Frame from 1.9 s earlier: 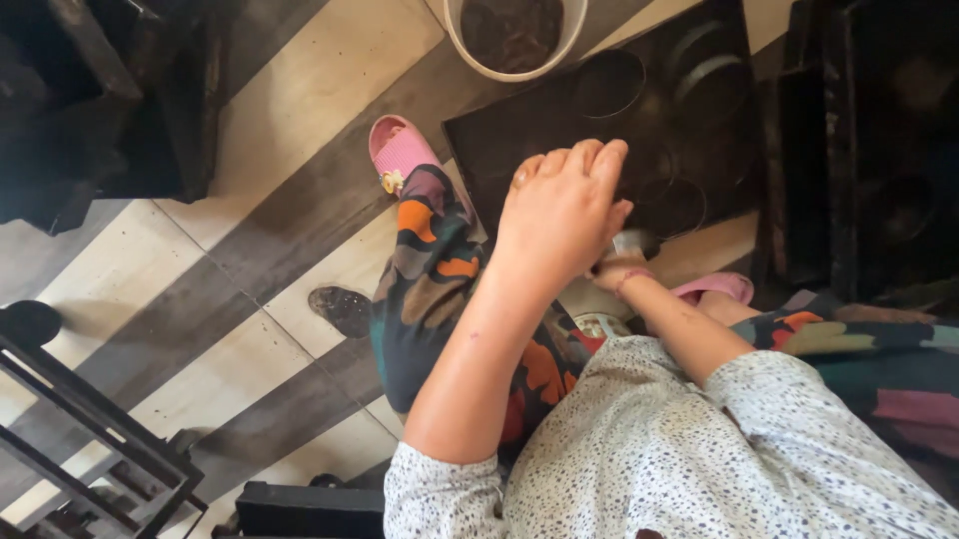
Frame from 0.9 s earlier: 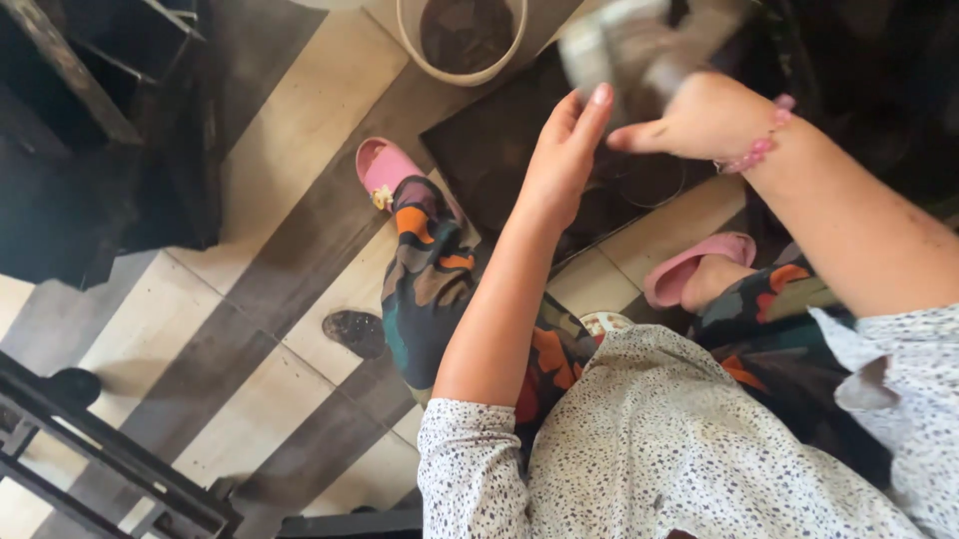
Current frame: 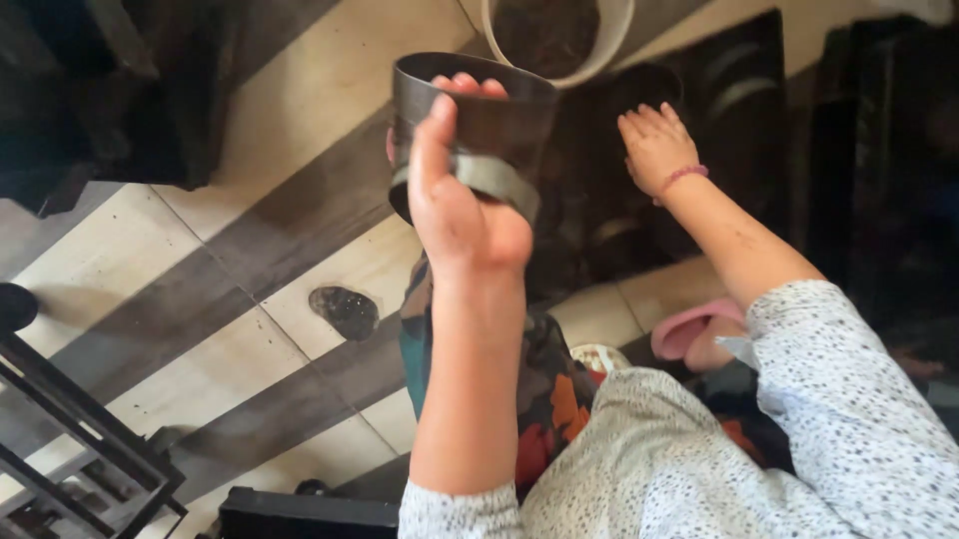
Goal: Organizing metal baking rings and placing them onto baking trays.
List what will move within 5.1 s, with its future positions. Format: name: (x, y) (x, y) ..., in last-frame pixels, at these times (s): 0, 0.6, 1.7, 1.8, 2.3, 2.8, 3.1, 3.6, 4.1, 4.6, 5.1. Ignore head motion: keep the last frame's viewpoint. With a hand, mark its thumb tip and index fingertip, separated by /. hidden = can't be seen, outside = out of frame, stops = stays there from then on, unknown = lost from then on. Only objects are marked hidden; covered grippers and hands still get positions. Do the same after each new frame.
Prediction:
stack of metal baking rings: (472, 138) (454, 154) (476, 181) (475, 184) (488, 195) (490, 192) (487, 188) (484, 193) (488, 198) (492, 192) (492, 185)
bunch of metal baking rings: hidden (654, 132) (609, 189) (614, 193) (604, 192) (598, 235) (607, 231) (680, 217) (701, 186) (677, 158) (666, 153)
left hand: (437, 105)/(439, 83) (451, 119)/(449, 88) (469, 148)/(467, 120) (469, 152)/(467, 124) (480, 159)/(478, 131) (479, 161)/(479, 132) (478, 157)/(479, 131) (480, 160)/(478, 132) (483, 166)/(483, 141) (499, 162)/(499, 136) (494, 164)/(494, 137)
right hand: (628, 148)/(622, 107) (632, 181)/(639, 180) (594, 228)/(590, 211) (584, 239)/(587, 222) (591, 232)/(588, 231) (592, 273)/(588, 271) (588, 263)/(594, 266) (663, 259)/(664, 256) (658, 222)/(678, 223) (631, 205)/(652, 192) (637, 176)/(643, 157)

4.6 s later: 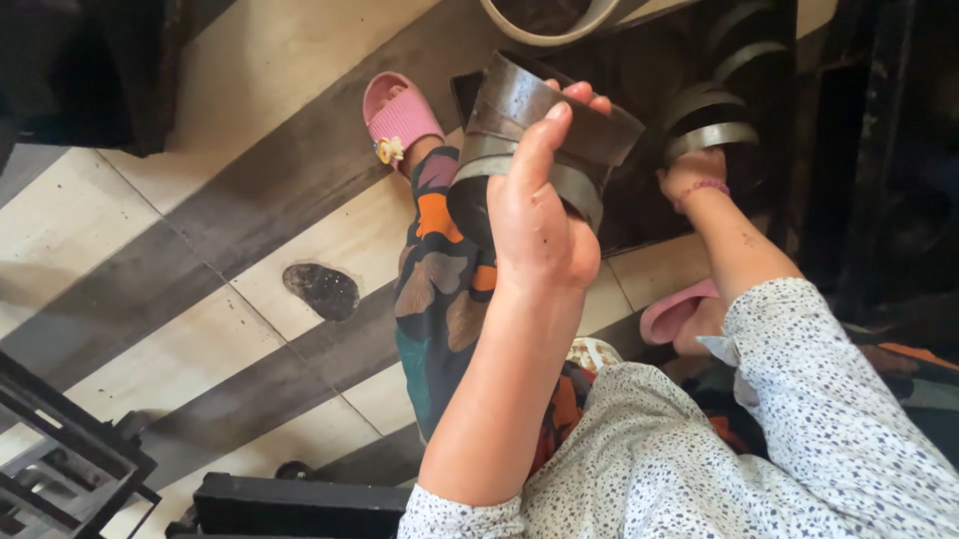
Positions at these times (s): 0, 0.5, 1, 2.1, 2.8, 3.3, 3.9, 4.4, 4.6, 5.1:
stack of metal baking rings: (542, 150) (546, 141) (526, 124) (605, 51) (696, 21) outside outside outside outside outside
bunch of metal baking rings: (709, 124) (700, 116) (701, 111) outside outside outside outside outside outside outside
large metal baking ring: hidden hidden hidden hidden hidden hidden hidden hidden (904, 79) (794, 112)
left hand: (555, 114)/(553, 85) (552, 117)/(549, 86) (528, 93)/(522, 59) (619, 53)/(605, 29) (713, 52)/(690, 21) outside outside outside outside (714, 49)/(701, 43)
right hand: (656, 173)/(678, 160) (665, 143)/(673, 122) (652, 157)/(662, 143) (840, 87)/(841, 88) (848, 100)/(839, 98) (767, 132)/(779, 129) (790, 128)/(788, 117) (786, 74)/(806, 38) (863, 82)/(870, 83) (787, 146)/(790, 142)

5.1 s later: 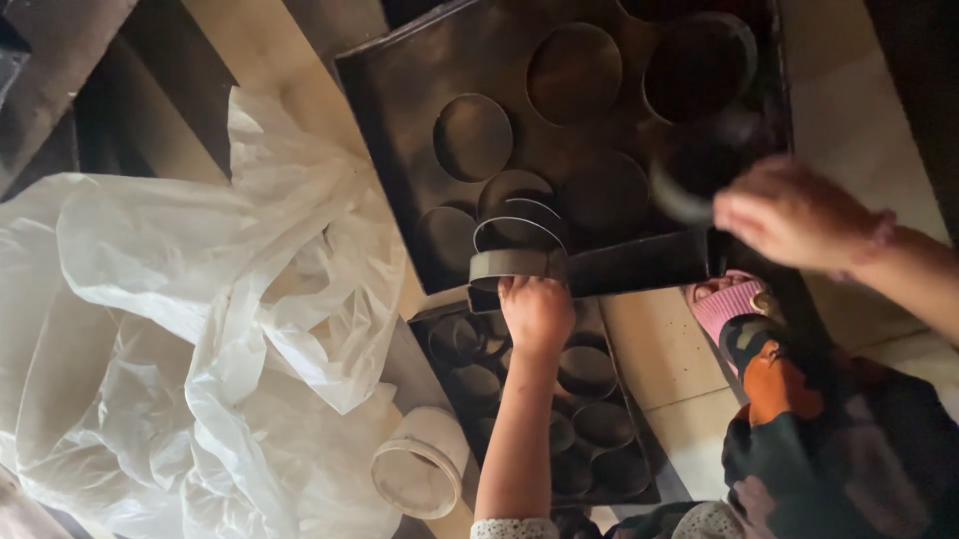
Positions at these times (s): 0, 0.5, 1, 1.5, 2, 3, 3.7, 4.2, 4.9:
stack of metal baking rings: (518, 249) (541, 253) (538, 211) (579, 206) (479, 232) (456, 115) (443, 140) (414, 224) hidden
small metal baking ring: (472, 138) (472, 138) (472, 138) (472, 138) (472, 138) (527, 136) (532, 113) (532, 113) hidden
medium metal baking ring: (574, 73) (574, 73) (574, 73) outside outside outside outside outside hidden
medium metal baking ring: hidden hidden (613, 160) (604, 74) (617, 77) (617, 77) (617, 77) (617, 77) hidden
large metal baking ring: (707, 169) (689, 165) (726, 141) (726, 141) (726, 141) (726, 141) (726, 141) (726, 141) hidden
left hand: (562, 285)/(554, 289) (576, 300)/(571, 302) (617, 228)/(619, 220) (621, 231)/(614, 230) (540, 218)/(528, 218) (494, 139)/(493, 104) (499, 151)/(494, 128) (464, 217)/(452, 215) (452, 283)/(432, 267)
right hand: (730, 207)/(729, 200) (672, 226)/(666, 205) (654, 150)/(638, 118) (591, 140)/(568, 124) (549, 131)/(526, 117) (555, 194)/(531, 184) (565, 188)/(535, 177) (583, 211)/(592, 207) (574, 202)/(558, 198)

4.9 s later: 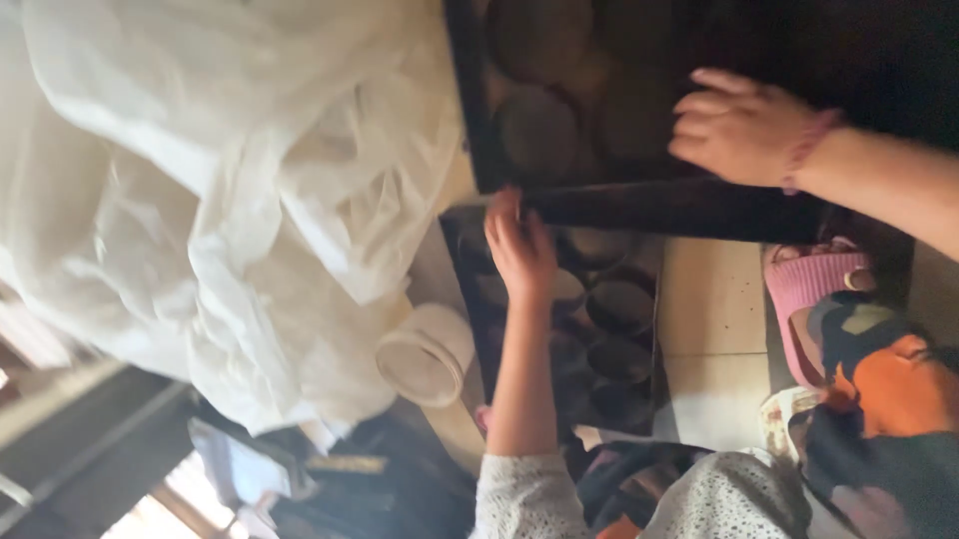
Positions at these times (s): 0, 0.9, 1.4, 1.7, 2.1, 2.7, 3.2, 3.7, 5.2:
dark metal baking ring: hidden (443, 204) (431, 123) (427, 60) (428, 55) (431, 48) (433, 42) hidden hidden
left hand: (531, 215)/(515, 193) (435, 222)/(431, 219) (447, 155)/(420, 137) (443, 88)/(406, 90) (410, 49)/(374, 50) (449, 53)/(446, 57) (451, 77)/(450, 74) (493, 318)/(490, 319) (572, 279)/(555, 252)
right hand: (702, 154)/(682, 144) (759, 173)/(727, 166) (718, 212)/(694, 202) (721, 228)/(699, 211) (722, 243)/(697, 230) (736, 261)/(710, 232) (716, 278)/(695, 260) (720, 267)/(700, 253) (762, 263)/(736, 254)

